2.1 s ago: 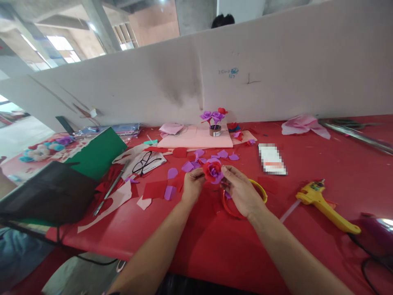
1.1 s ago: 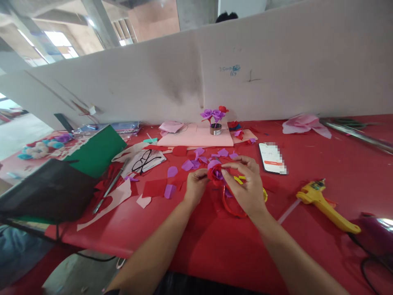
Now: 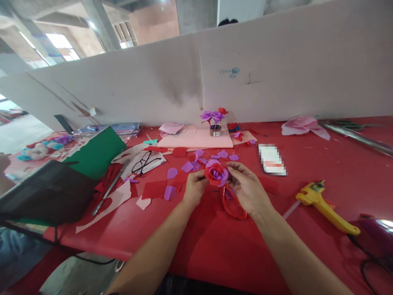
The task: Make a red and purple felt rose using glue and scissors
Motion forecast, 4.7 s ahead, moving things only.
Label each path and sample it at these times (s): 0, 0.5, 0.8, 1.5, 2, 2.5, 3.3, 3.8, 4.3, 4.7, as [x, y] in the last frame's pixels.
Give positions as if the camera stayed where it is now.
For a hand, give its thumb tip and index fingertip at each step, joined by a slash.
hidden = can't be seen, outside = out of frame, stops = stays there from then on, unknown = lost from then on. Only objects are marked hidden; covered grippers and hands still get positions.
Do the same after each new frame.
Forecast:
red and purple felt rose: [216, 173] [218, 176] [220, 178] [223, 183] [219, 178] [219, 179] [200, 164] [209, 172] [213, 177] [213, 177]
left hand: [215, 178]/[216, 177] [216, 181]/[219, 180] [218, 180]/[219, 181] [216, 183]/[221, 181] [214, 181]/[218, 178] [216, 181]/[217, 179] [204, 171]/[203, 173] [209, 176]/[213, 175] [209, 177]/[217, 177] [214, 178]/[218, 180]
right hand: [227, 167]/[229, 165] [226, 169]/[226, 171] [227, 166]/[227, 170] [226, 169]/[226, 170] [225, 170]/[226, 171] [227, 166]/[228, 164] [229, 168]/[232, 166] [221, 175]/[218, 172] [223, 178]/[217, 175] [222, 177]/[219, 176]

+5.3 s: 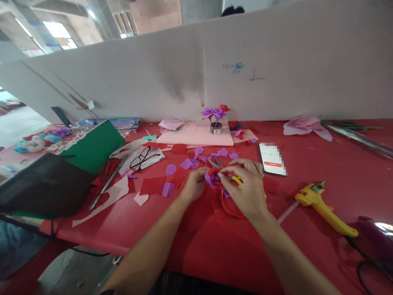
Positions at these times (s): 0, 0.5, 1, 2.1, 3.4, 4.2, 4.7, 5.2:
red and purple felt rose: [214, 176] [199, 161] [201, 162] [214, 174] [218, 179] [212, 169] stops
left hand: [215, 178]/[218, 180] [205, 167]/[205, 169] [207, 168]/[206, 170] [216, 178]/[223, 177] [218, 181]/[222, 182] [212, 175]/[217, 179] [209, 176]/[212, 180] [207, 174]/[215, 175]
right hand: [222, 172]/[221, 172] [229, 168]/[228, 168] [225, 170]/[224, 170] [223, 169]/[222, 167] [228, 163]/[224, 169] [228, 165]/[227, 164] [226, 165]/[224, 166] [226, 164]/[223, 166]

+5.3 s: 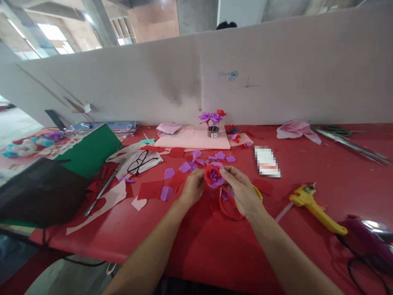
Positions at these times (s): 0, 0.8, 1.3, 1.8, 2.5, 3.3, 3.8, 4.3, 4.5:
red and purple felt rose: [214, 175] [200, 161] [193, 157] [194, 158] [196, 158] [199, 161] stops
scissors with red and yellow handles: [230, 196] [230, 196] [224, 187] [224, 188] [236, 168] [222, 173] stops
left hand: [205, 178]/[214, 179] [202, 169]/[206, 173] [194, 167]/[199, 167] [190, 167]/[193, 170] [191, 166]/[194, 170] [195, 171]/[198, 172] stops
right hand: [221, 169]/[220, 171] [229, 185]/[229, 182] [233, 191]/[234, 185] [229, 196]/[229, 178] [230, 174]/[240, 157] [217, 183]/[223, 165] [217, 185]/[222, 166] stops

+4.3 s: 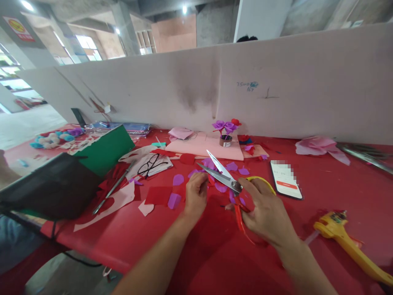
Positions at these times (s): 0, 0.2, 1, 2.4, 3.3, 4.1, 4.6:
red and purple felt rose: [212, 170] [212, 170] [214, 173] [221, 180] [207, 173] [207, 174] [201, 182]
scissors with red and yellow handles: [242, 191] [242, 191] [254, 188] [238, 210] [238, 206] stops
left hand: [206, 180]/[211, 186] [207, 181]/[211, 186] [206, 180]/[210, 184] [218, 183]/[220, 183] [215, 180]/[210, 180] [216, 182]/[213, 178] [221, 185]/[218, 183]
right hand: [232, 199]/[236, 183] [232, 199]/[236, 183] [242, 191]/[246, 177] [235, 208]/[242, 203] [239, 177]/[234, 177] [240, 169]/[237, 168] [229, 190]/[228, 190]

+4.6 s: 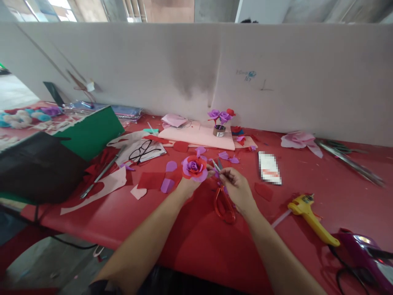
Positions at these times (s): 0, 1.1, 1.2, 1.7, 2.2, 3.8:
red and purple felt rose: [195, 167] [195, 164] [189, 159] [185, 155] [195, 161] hidden
left hand: [213, 171]/[211, 169] [212, 171]/[208, 170] [207, 168]/[205, 167] [199, 163]/[195, 161] [213, 172]/[214, 168] unknown
right hand: [220, 175]/[219, 175] [226, 176]/[222, 176] [240, 175]/[235, 175] [212, 184]/[211, 181] [220, 175]/[216, 176] [241, 168]/[238, 178]

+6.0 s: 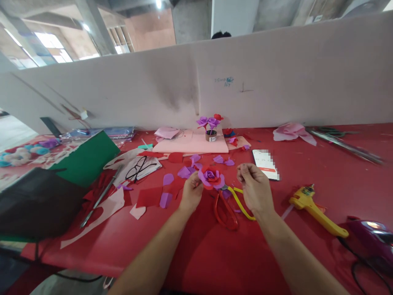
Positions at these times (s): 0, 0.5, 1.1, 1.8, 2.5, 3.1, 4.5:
left hand: [210, 181]/[212, 177] [209, 181]/[212, 187] [207, 180]/[213, 182] [206, 180]/[213, 184] [205, 181]/[211, 185] [205, 181]/[212, 184] [205, 179]/[209, 182]
right hand: [240, 165]/[238, 170] [233, 173]/[232, 169] [225, 177]/[223, 177] [223, 179]/[220, 179] [227, 177]/[224, 174] [223, 180]/[222, 180] [264, 187]/[259, 182]

